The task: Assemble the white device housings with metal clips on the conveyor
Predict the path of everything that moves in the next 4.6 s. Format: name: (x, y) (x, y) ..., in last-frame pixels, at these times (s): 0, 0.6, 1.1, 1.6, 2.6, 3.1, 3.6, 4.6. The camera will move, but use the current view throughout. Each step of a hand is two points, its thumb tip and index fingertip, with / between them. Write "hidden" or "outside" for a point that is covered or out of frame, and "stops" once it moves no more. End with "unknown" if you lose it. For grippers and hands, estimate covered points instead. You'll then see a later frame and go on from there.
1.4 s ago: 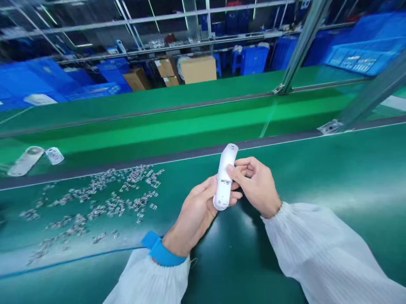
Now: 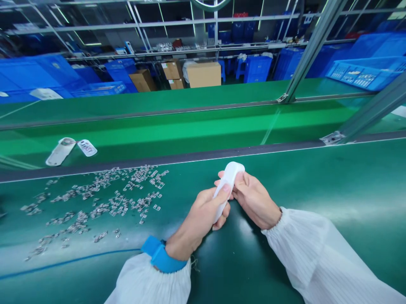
white plastic device housing: (227, 186) (254, 170) (288, 113) (285, 117) stops
white plastic device housing: (62, 151) (62, 151) (62, 151) (62, 151) (62, 151) (62, 151) (125, 135) (245, 181)
left hand: (228, 181)/(233, 201) (246, 204)/(243, 200) (223, 185)/(219, 179) (217, 189)/(219, 182) (135, 184)/(138, 181) (141, 178)/(145, 178) (138, 133)/(139, 134) (235, 197)/(235, 193)
right hand: (236, 169)/(224, 174) (236, 173)/(244, 170) (268, 132)/(270, 125) (269, 144)/(273, 133) (227, 192)/(231, 182) (227, 189)/(230, 181) (229, 186)/(230, 180) (251, 158)/(245, 163)

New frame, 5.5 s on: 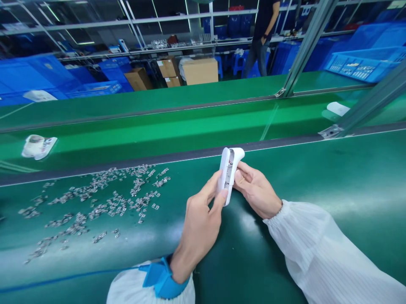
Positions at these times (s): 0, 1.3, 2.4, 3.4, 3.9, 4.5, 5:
white plastic device housing: (230, 173) (228, 179) (241, 189) (242, 120) (249, 124) (330, 112) (330, 112)
left hand: (228, 190)/(226, 168) (228, 194)/(228, 185) (266, 228)/(259, 204) (216, 188)/(219, 183) (208, 192)/(210, 183) (114, 190)/(121, 184) (134, 182)/(138, 180)
right hand: (235, 169)/(227, 158) (247, 160)/(232, 161) (234, 168)/(242, 164) (248, 128)/(247, 126) (258, 134)/(263, 132) (245, 173)/(246, 164) (239, 178)/(239, 169)

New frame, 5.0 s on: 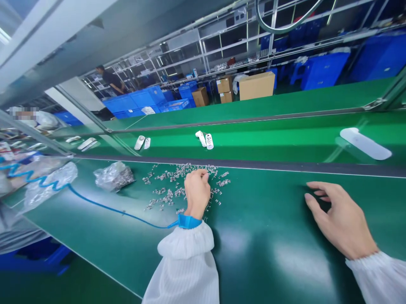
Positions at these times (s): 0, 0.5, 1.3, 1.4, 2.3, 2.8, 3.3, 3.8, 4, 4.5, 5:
white plastic device housing: (202, 139) (202, 139) (221, 134) (225, 137) (325, 191) (332, 198) (315, 188) (318, 186) (314, 184) (311, 190) (311, 191)
left hand: (206, 174)/(207, 173) (213, 178)/(217, 180) (222, 134)/(218, 134) unknown
right hand: (308, 196)/(307, 186) (306, 193)/(304, 186) (298, 190)/(294, 186) (298, 189)/(294, 186) (331, 173)/(317, 175) (328, 174)/(317, 186) (313, 183)/(295, 175) (315, 185)/(296, 176) (311, 186)/(298, 178) (325, 178)/(301, 178) (332, 178)/(306, 175)

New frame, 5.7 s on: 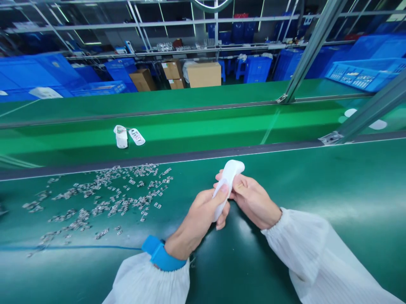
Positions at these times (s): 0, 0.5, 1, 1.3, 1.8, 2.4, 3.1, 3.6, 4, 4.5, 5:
white plastic device housing: hidden (248, 166) (244, 122) (324, 122) stops
white plastic device housing: (122, 136) (122, 136) (122, 136) (122, 136) (151, 131) (238, 182) (253, 179) (237, 174) (235, 176) (234, 178) (234, 180)
left hand: (229, 184)/(231, 204) (240, 201)/(237, 203) (221, 192)/(223, 183) (197, 175)/(198, 169) (153, 129)/(151, 131) (221, 189)/(222, 183) (232, 195)/(233, 179) (230, 193)/(230, 170) (227, 185)/(230, 175) (230, 192)/(222, 173) (232, 194)/(231, 191)
right hand: (233, 173)/(220, 176) (229, 180)/(234, 175) (252, 133)/(252, 127) (248, 159)/(252, 148) (241, 171)/(242, 164) (251, 159)/(236, 161) (243, 164)/(239, 183) (237, 172)/(227, 163) (232, 175)/(231, 165) (247, 163)/(229, 163) (253, 161)/(233, 163)

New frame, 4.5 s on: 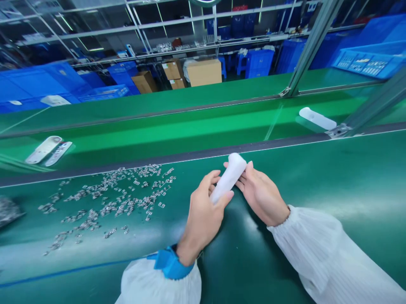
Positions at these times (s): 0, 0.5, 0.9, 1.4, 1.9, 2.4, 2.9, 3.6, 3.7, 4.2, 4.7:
white plastic device housing: (228, 178) (232, 179) (218, 187) (218, 194) (248, 180) (232, 150) (233, 128) stops
white plastic device housing: (45, 149) (45, 149) (45, 149) (45, 149) (45, 149) (45, 149) (45, 149) (45, 149) (45, 149) (102, 139) (111, 125)
left hand: (232, 190)/(224, 172) (234, 192)/(233, 189) (222, 179)/(230, 208) (223, 177)/(237, 194) (261, 217)/(253, 199) (227, 191)/(231, 187) (217, 194)/(219, 185) (145, 184)/(148, 184) (142, 182)/(144, 184) (122, 149)/(115, 147) (139, 140)/(141, 138)
right hand: (248, 161)/(230, 162) (254, 159)/(234, 161) (242, 168)/(226, 167) (235, 172)/(225, 169) (238, 168)/(247, 163) (242, 157)/(238, 156) (248, 141)/(257, 129) (232, 185)/(233, 176) (232, 184)/(233, 175) unknown

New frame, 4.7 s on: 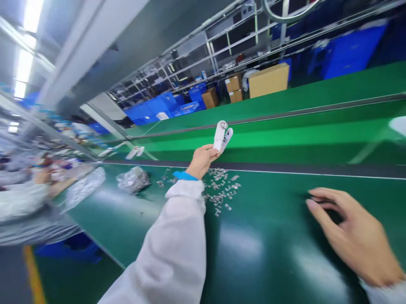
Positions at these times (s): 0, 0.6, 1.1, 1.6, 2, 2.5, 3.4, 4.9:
white plastic device housing: (221, 137) (370, 202) (375, 215) (359, 203) (358, 197) (348, 199) (346, 210) (386, 220)
left hand: (219, 145)/(218, 144) (321, 223)/(318, 210) (328, 223)/(314, 201) (315, 215)/(314, 193) (323, 219)/(313, 192) (316, 208)/(304, 189) (310, 205)/(313, 222) (380, 275)/(365, 249)

